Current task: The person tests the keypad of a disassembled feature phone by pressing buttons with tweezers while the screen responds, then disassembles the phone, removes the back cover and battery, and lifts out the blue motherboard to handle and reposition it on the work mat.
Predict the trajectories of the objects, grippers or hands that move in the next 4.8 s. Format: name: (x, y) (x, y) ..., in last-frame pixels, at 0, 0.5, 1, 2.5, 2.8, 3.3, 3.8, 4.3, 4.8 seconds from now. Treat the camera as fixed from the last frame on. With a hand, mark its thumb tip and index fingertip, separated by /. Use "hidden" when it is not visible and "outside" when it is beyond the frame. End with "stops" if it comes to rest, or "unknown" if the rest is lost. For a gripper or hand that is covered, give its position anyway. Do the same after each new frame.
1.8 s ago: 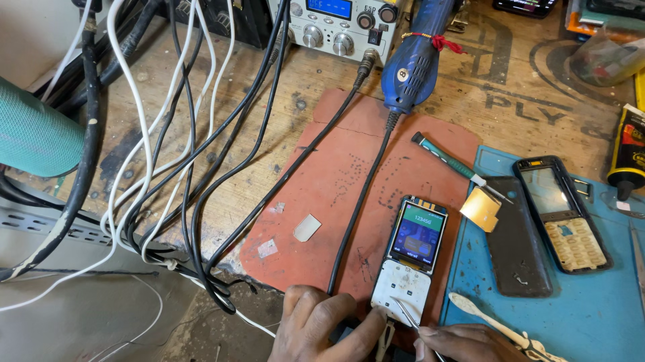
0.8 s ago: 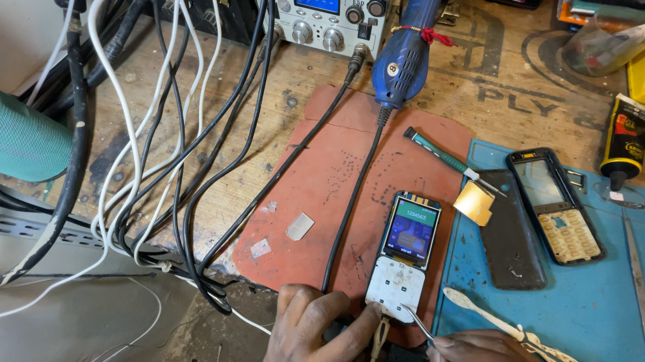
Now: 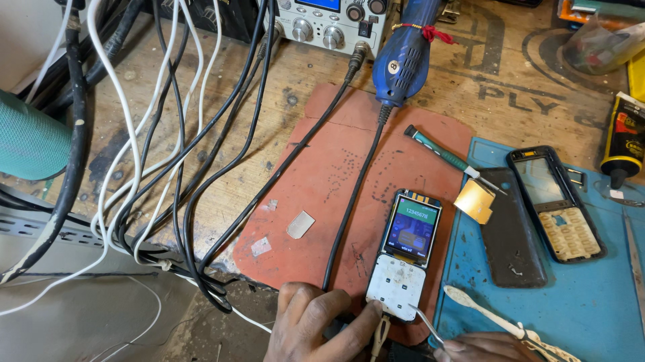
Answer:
curved metal tweezers: (434, 335) (444, 329) (447, 316) (412, 279) (414, 285) (413, 288) (424, 298) (429, 292) (436, 303)
left hand: (374, 330)/(379, 306) (391, 311)/(395, 285) (401, 304)/(403, 274) (378, 265)/(387, 247) (379, 273)/(390, 253) (379, 271)/(390, 253) (386, 258)/(386, 244) (378, 250)/(382, 232) (379, 250)/(383, 230)
right hand: outside/(444, 342) (471, 354)/(461, 333) (462, 338)/(467, 314) (416, 301)/(423, 277) (417, 306)/(428, 281) (429, 319)/(430, 287) (446, 323)/(442, 302) (451, 323)/(441, 294) (464, 324)/(454, 308)

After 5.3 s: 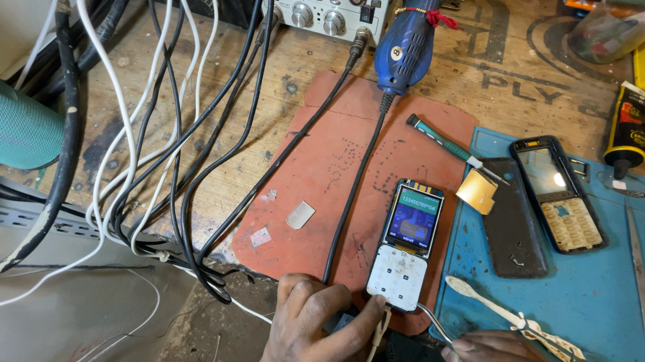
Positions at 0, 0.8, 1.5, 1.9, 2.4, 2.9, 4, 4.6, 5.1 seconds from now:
curved metal tweezers: (444, 335) (449, 320) (446, 315) (449, 315) (446, 315) (443, 326) (443, 326) (424, 310) (415, 298)
left hand: (375, 321)/(382, 302) (373, 320)/(379, 312) (376, 317)/(379, 303) (381, 316)/(384, 301) (378, 320)/(384, 306) (374, 324)/(379, 310) (379, 322)/(382, 307) (372, 321)/(379, 306) (370, 304)/(372, 291)
right hand: (464, 361)/(457, 343) (463, 318)/(451, 300) (435, 341)/(445, 313) (450, 335)/(462, 310) (451, 342)/(454, 316) (461, 354)/(443, 327) (461, 354)/(449, 325) (416, 331)/(428, 303) (412, 320)/(430, 295)

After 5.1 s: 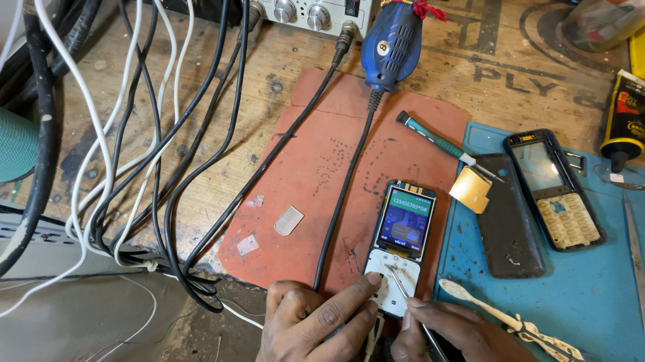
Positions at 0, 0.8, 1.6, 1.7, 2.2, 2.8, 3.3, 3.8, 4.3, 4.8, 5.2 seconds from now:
curved metal tweezers: (414, 308) (414, 308) (420, 309) (421, 309) (422, 307) (435, 312) (433, 307) (441, 313) (437, 312) stops
left hand: (367, 321)/(368, 308) (370, 323)/(373, 308) (376, 317)/(384, 301) (375, 316)/(383, 300) (377, 318)/(385, 296) (377, 322)/(387, 297) (375, 315)/(382, 292) (375, 314)/(381, 289) (372, 308)/(378, 286) (379, 316)/(383, 291) (379, 321)/(386, 292)
right hand: (412, 330)/(429, 305) (404, 343)/(419, 300) (424, 332)/(428, 306) (426, 336)/(427, 315) (415, 329)/(428, 312) (431, 339)/(452, 319) (428, 333)/(449, 314) (443, 329)/(458, 322) (429, 329)/(443, 321) (432, 333)/(448, 320) (435, 328)/(453, 321)

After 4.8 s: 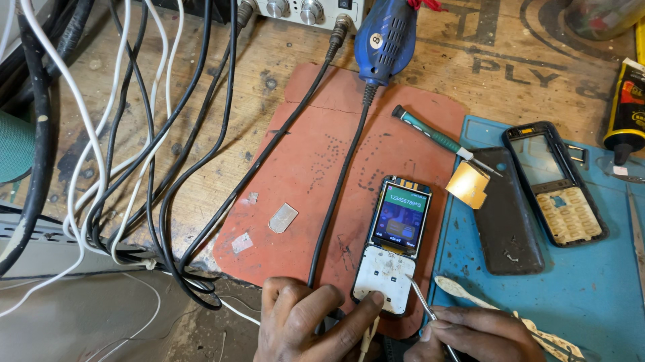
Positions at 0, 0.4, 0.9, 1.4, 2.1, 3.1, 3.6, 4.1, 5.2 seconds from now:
curved metal tweezers: (432, 316) (433, 316) (425, 309) (398, 296) (440, 308) (431, 303) (406, 286) (429, 293) (433, 304)
left hand: (373, 325)/(377, 301) (373, 329)/(380, 302) (368, 318)/(377, 300) (362, 304)/(374, 289) (366, 310)/(371, 285) (363, 316)/(370, 285) (365, 307)/(374, 285) (365, 314)/(373, 283) (357, 311)/(365, 283)
right hand: (429, 339)/(446, 327) (432, 334)/(450, 328) (419, 330)/(435, 317) (409, 323)/(412, 306) (450, 312)/(466, 311) (431, 316)/(453, 307) (394, 308)/(411, 285) (427, 313)/(451, 295) (436, 332)/(437, 308)

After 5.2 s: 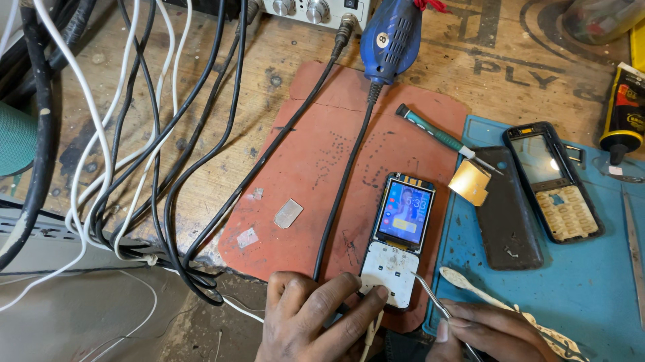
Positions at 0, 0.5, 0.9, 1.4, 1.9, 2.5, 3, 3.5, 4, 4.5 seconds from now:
curved metal tweezers: (445, 314) (431, 303) (426, 302) (435, 304) (431, 301) (427, 299) (438, 303) (438, 308) (433, 302) (419, 295)
left hand: (371, 323)/(381, 294) (375, 324)/(383, 293) (373, 317)/(384, 291) (377, 322)/(383, 291) (375, 317)/(383, 291) (373, 311)/(382, 289) (372, 319)/(380, 291) (376, 318)/(380, 289) (374, 308)/(381, 288) (373, 312)/(382, 290)
right hand: (448, 342)/(450, 318) (428, 334)/(444, 307) (418, 325)/(438, 304) (436, 330)/(453, 303) (433, 330)/(446, 304) (433, 326)/(450, 307) (443, 338)/(445, 317) (455, 335)/(448, 319) (446, 334)/(449, 313) (415, 318)/(433, 296)

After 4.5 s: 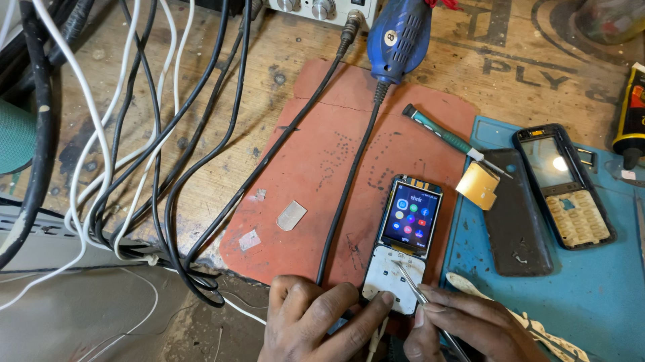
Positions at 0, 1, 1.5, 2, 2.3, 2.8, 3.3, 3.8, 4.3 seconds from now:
curved metal tweezers: (426, 304) (430, 304) (421, 299) (428, 305) (426, 304) (429, 305) (442, 310) (435, 304) (433, 302)
left hand: (379, 322)/(389, 301) (379, 315)/(389, 295) (379, 312)/(389, 294) (383, 320)/(393, 298) (383, 319)/(394, 299) (378, 317)/(390, 295) (375, 308)/(384, 291) (371, 307)/(380, 290) (376, 311)/(384, 289)
right hand: (422, 328)/(442, 305) (423, 325)/(446, 310) (412, 313)/(434, 307) (422, 324)/(443, 312) (413, 319)/(438, 314) (425, 318)/(451, 310) (463, 339)/(457, 316) (451, 336)/(444, 312) (435, 317)/(455, 307)

